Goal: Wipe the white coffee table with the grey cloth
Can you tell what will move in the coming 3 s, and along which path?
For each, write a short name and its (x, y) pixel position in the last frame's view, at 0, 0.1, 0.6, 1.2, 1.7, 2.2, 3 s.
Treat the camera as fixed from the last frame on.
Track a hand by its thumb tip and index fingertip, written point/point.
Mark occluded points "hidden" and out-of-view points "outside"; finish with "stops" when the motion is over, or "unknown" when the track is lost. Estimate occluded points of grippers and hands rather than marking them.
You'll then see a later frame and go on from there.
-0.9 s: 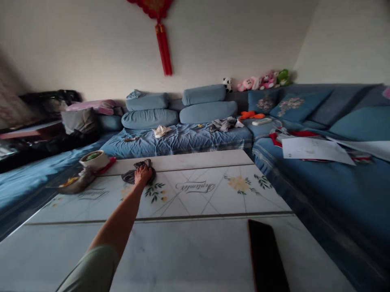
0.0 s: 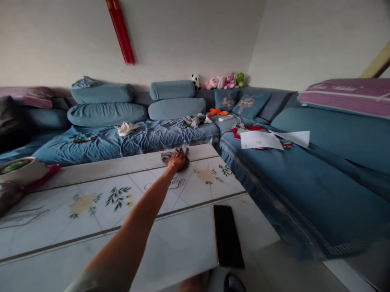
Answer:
grey cloth: (175, 158) (156, 166) (92, 197) (133, 229) (159, 205) (84, 256) (138, 232)
left hand: (186, 158)/(184, 154) (167, 166)/(166, 160) (113, 188)/(109, 182) (144, 233)/(151, 213) (171, 207)/(172, 192) (105, 251)/(113, 226) (149, 231)/(155, 212)

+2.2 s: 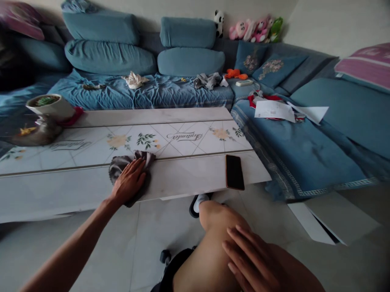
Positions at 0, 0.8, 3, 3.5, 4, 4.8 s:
grey cloth: (130, 174) (166, 166) (177, 140) (139, 145) (184, 169) (190, 181)
left hand: (144, 173)/(146, 161) (175, 167)/(178, 156) (186, 143)/(185, 134) (150, 149)/(151, 140) (190, 174)/(199, 161) (197, 188)/(205, 173)

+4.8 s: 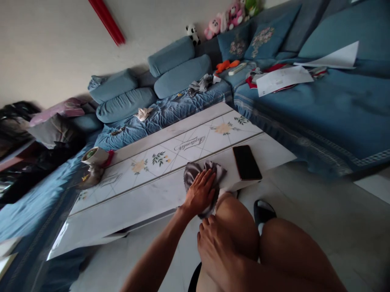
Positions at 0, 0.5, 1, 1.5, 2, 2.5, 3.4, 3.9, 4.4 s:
grey cloth: (203, 184) (213, 184) (214, 183) (211, 184) (212, 187) (213, 187) (183, 183) (166, 154) (159, 188)
left hand: (212, 189)/(215, 172) (211, 194)/(226, 185) (212, 190)/(224, 180) (213, 190)/(223, 177) (209, 196)/(223, 185) (211, 196)/(226, 185) (188, 182)/(191, 169) (176, 148)/(173, 144) (168, 186)/(169, 173)

